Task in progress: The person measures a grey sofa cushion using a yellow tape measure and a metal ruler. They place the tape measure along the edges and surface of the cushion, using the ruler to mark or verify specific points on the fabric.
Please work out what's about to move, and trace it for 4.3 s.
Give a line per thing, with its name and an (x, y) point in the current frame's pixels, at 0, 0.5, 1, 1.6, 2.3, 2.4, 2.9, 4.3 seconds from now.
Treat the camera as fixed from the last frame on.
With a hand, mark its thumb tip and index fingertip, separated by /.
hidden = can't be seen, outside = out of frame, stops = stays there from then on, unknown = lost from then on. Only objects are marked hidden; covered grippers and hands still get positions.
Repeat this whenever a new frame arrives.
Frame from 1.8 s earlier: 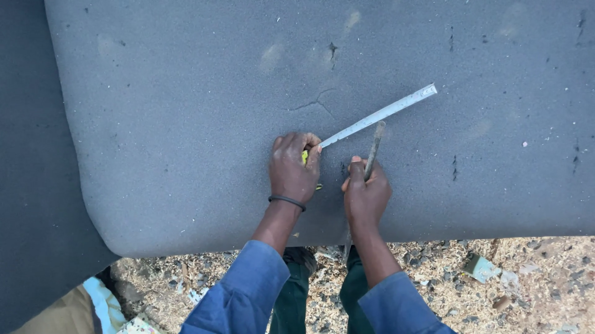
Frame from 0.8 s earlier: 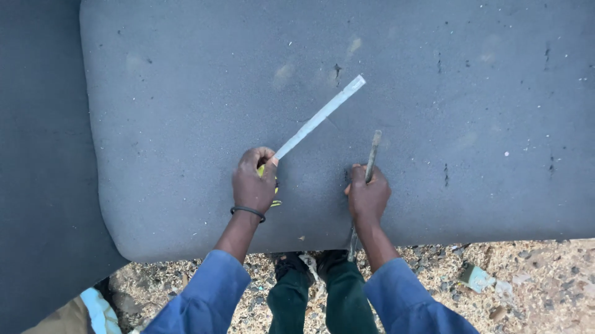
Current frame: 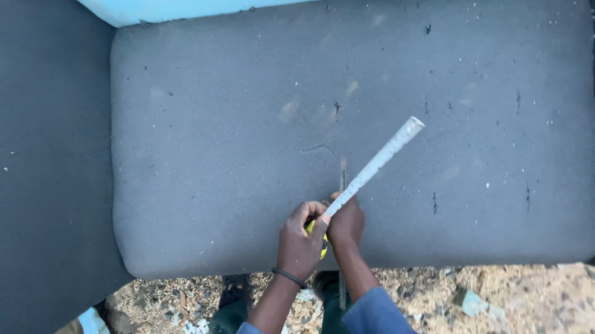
yellow tape measure: (317, 229) (245, 246) (230, 213) (245, 206) (245, 204) (246, 204) (249, 203) (231, 201)
thin metal ruler: (342, 232) (276, 256) (310, 282) (359, 224) (351, 228) (318, 244) (258, 265) (258, 281)
left hand: (324, 213)/(324, 213) (253, 236)/(253, 234) (237, 211)/(236, 209) (254, 206)/(253, 205) (255, 203)/(252, 202) (255, 203)/(253, 202) (257, 202)/(254, 201) (240, 195)/(241, 193)
right hand: (329, 204)/(335, 197) (276, 224)/(283, 215) (306, 248)/(314, 249) (342, 200)/(348, 200) (333, 205)/(342, 205) (305, 224)/(311, 217) (249, 251)/(249, 225) (251, 262)/(252, 234)

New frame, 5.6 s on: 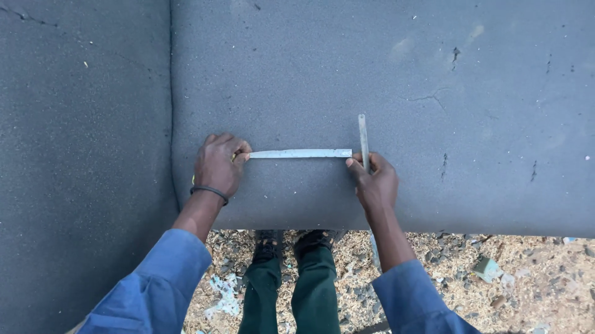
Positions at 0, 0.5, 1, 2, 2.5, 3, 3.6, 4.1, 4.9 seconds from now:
yellow tape measure: (238, 157) (240, 157) (237, 156) (237, 156) (231, 152) (228, 149) (229, 150) (231, 59) outside
thin metal ruler: (370, 190) (365, 186) (363, 190) (255, 243) (255, 248) (260, 250) (280, 256) (401, 150) (413, 70)
left hand: (248, 157)/(246, 155) (251, 157)/(249, 155) (247, 157)/(244, 153) (246, 156)/(243, 154) (241, 151)/(241, 149) (239, 149)/(240, 147) (240, 149)/(241, 148) (242, 58)/(244, 59) outside
right hand: (348, 162)/(354, 161) (350, 161)/(354, 159) (348, 162)/(353, 159) (243, 202)/(249, 174) (246, 213)/(250, 185) (251, 215)/(255, 185) (271, 237)/(279, 202) (390, 114)/(392, 107) (418, 45)/(414, 57)

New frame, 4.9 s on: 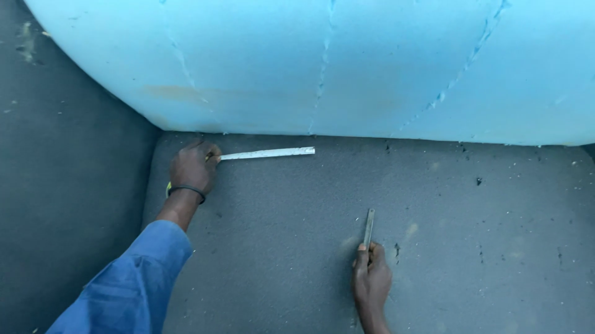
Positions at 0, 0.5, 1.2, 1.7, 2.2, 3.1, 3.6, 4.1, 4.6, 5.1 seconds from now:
yellow tape measure: (210, 159) (205, 151) (199, 152) (199, 152) (200, 152) (246, 148) (292, 142) (291, 141) (293, 141) (211, 142)
thin metal ruler: (363, 264) (345, 251) (335, 187) (331, 187) (345, 193) (366, 249) (361, 251) (361, 252) (363, 250) (368, 246)
left hand: (216, 155)/(219, 160) (209, 151)/(212, 149) (208, 150)/(207, 148) (207, 149)/(206, 147) (208, 150)/(206, 148) (255, 150)/(255, 150) (297, 142)/(299, 143) (298, 139)/(299, 143) (300, 140)/(300, 142) (221, 141)/(222, 144)
right hand: (364, 244)/(363, 248) (337, 218)/(344, 196) (308, 160)/(307, 148) (304, 161)/(312, 155) (313, 165)/(312, 154) (365, 230)/(366, 232) (363, 231)/(363, 234) (365, 231)/(367, 236) (365, 230)/(369, 234) (369, 230)/(373, 234)

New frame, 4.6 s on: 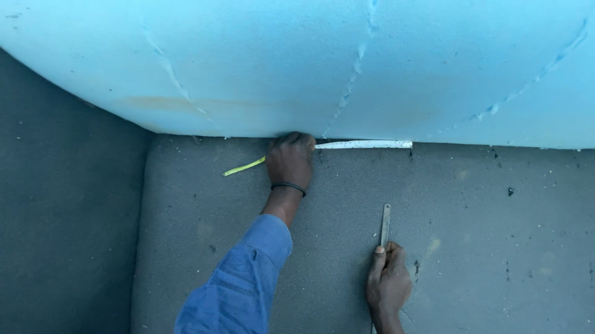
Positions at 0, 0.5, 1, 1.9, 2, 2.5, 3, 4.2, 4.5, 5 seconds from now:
yellow tape measure: (304, 148) (212, 153) (200, 149) (204, 148) (205, 148) (204, 149) (202, 149) (203, 150) (202, 150) (209, 149)
thin metal ruler: (379, 269) (384, 263) (381, 266) (379, 267) (378, 267) (346, 276) (286, 275) (273, 277) (267, 274) (258, 262)
left hand: (311, 147)/(312, 150) (223, 151)/(224, 155) (211, 151)/(212, 152) (216, 148)/(218, 149) (217, 148)/(218, 149) (215, 149)/(217, 152) (214, 150)/(215, 145) stops
right hand: (382, 248)/(385, 250) (385, 247)/(389, 250) (382, 247)/(386, 249) (373, 252)/(375, 251) (374, 251)/(376, 251) (333, 249)/(337, 239) (279, 245)/(280, 211) (261, 250)/(261, 212) (255, 248)/(256, 209) (244, 226)/(243, 196)

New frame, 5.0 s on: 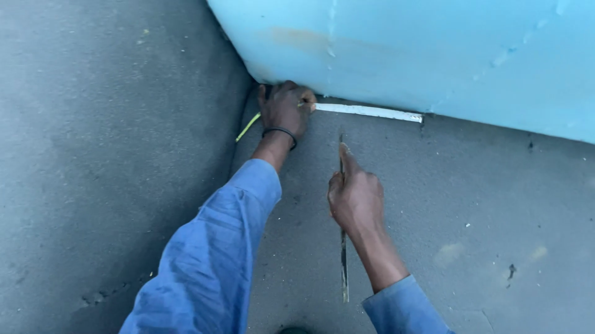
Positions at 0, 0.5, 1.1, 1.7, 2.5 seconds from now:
thin metal ruler: (343, 219) (340, 215) (335, 194) (329, 181) (336, 185)
left hand: (311, 106)/(312, 103) (320, 99)/(317, 101) stops
right hand: (337, 180)/(338, 152) (330, 180)/(332, 150) (327, 154)/(327, 129) (322, 142)/(326, 124) (323, 144)/(327, 125)

